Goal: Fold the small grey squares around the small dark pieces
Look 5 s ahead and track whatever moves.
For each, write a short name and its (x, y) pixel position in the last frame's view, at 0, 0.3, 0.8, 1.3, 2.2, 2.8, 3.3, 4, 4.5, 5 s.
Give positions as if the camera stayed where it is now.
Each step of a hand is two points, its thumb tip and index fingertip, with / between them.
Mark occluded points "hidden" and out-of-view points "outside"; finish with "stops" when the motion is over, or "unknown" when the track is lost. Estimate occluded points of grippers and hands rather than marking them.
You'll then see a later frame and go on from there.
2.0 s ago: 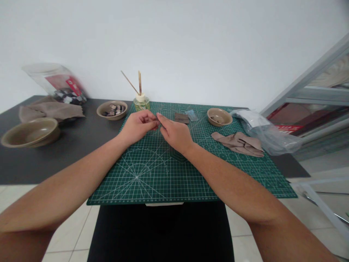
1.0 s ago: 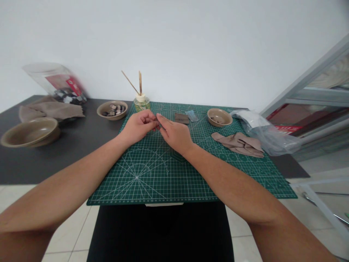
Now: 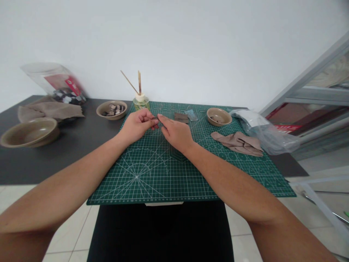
small grey square: (161, 122) (164, 121) (167, 123) stops
left hand: (159, 123)/(152, 121) (158, 120)/(154, 114) (161, 126)/(157, 121) (161, 129)/(156, 124) (160, 130)/(155, 125) (160, 130)/(154, 124) (160, 131)/(155, 125) stops
right hand: (163, 126)/(156, 115) (165, 123)/(159, 115) (161, 123)/(158, 121) (159, 125)/(159, 123) stops

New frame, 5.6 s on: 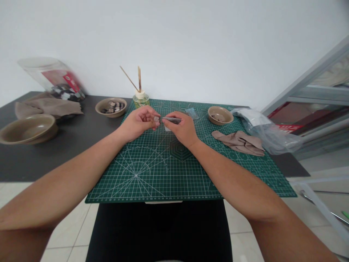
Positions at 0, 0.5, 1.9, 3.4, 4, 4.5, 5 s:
small grey square: (171, 121) (170, 121) (168, 124) (168, 125) (168, 125) (168, 127) (162, 136)
left hand: (161, 125)/(157, 118) (161, 125)/(157, 119) (160, 128)/(157, 118) (161, 129)/(158, 119) (162, 129)/(157, 119) (156, 116)/(154, 113) (158, 120)/(156, 114)

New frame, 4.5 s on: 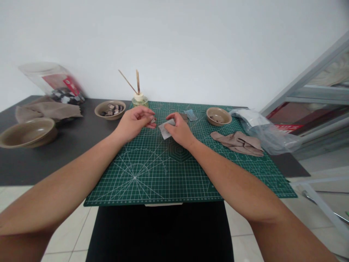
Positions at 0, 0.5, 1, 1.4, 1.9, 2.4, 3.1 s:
small grey square: (166, 129) (161, 138) stops
small dark piece: (153, 122) (154, 123) (157, 127) (160, 133) (163, 133) stops
left hand: (155, 118)/(153, 115) (157, 122)/(155, 116) (159, 129)/(157, 119) (159, 136)/(160, 130) (159, 140)/(161, 132) stops
right hand: (164, 125)/(166, 120) (160, 128)/(159, 120) (157, 132)/(158, 128) (160, 137)/(161, 135) (161, 136)/(161, 134) (162, 138)/(162, 135) (164, 136)/(164, 134)

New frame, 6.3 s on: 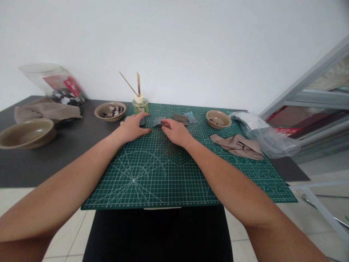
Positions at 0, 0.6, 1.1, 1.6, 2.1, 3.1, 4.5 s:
small grey square: (141, 121) (141, 121) (140, 120) (141, 121) (150, 119) (154, 123) (164, 124)
left hand: (151, 130)/(149, 116) (149, 128)/(142, 114) (146, 126)/(141, 115) (140, 127)/(138, 118) (148, 120)/(143, 120) (160, 131)/(157, 127) (160, 128)/(154, 126)
right hand: (163, 127)/(159, 121) (165, 127)/(162, 122) (163, 131)/(156, 128) (163, 129)/(156, 120) (167, 126)/(168, 118) (156, 129)/(160, 124) (162, 125)/(154, 125)

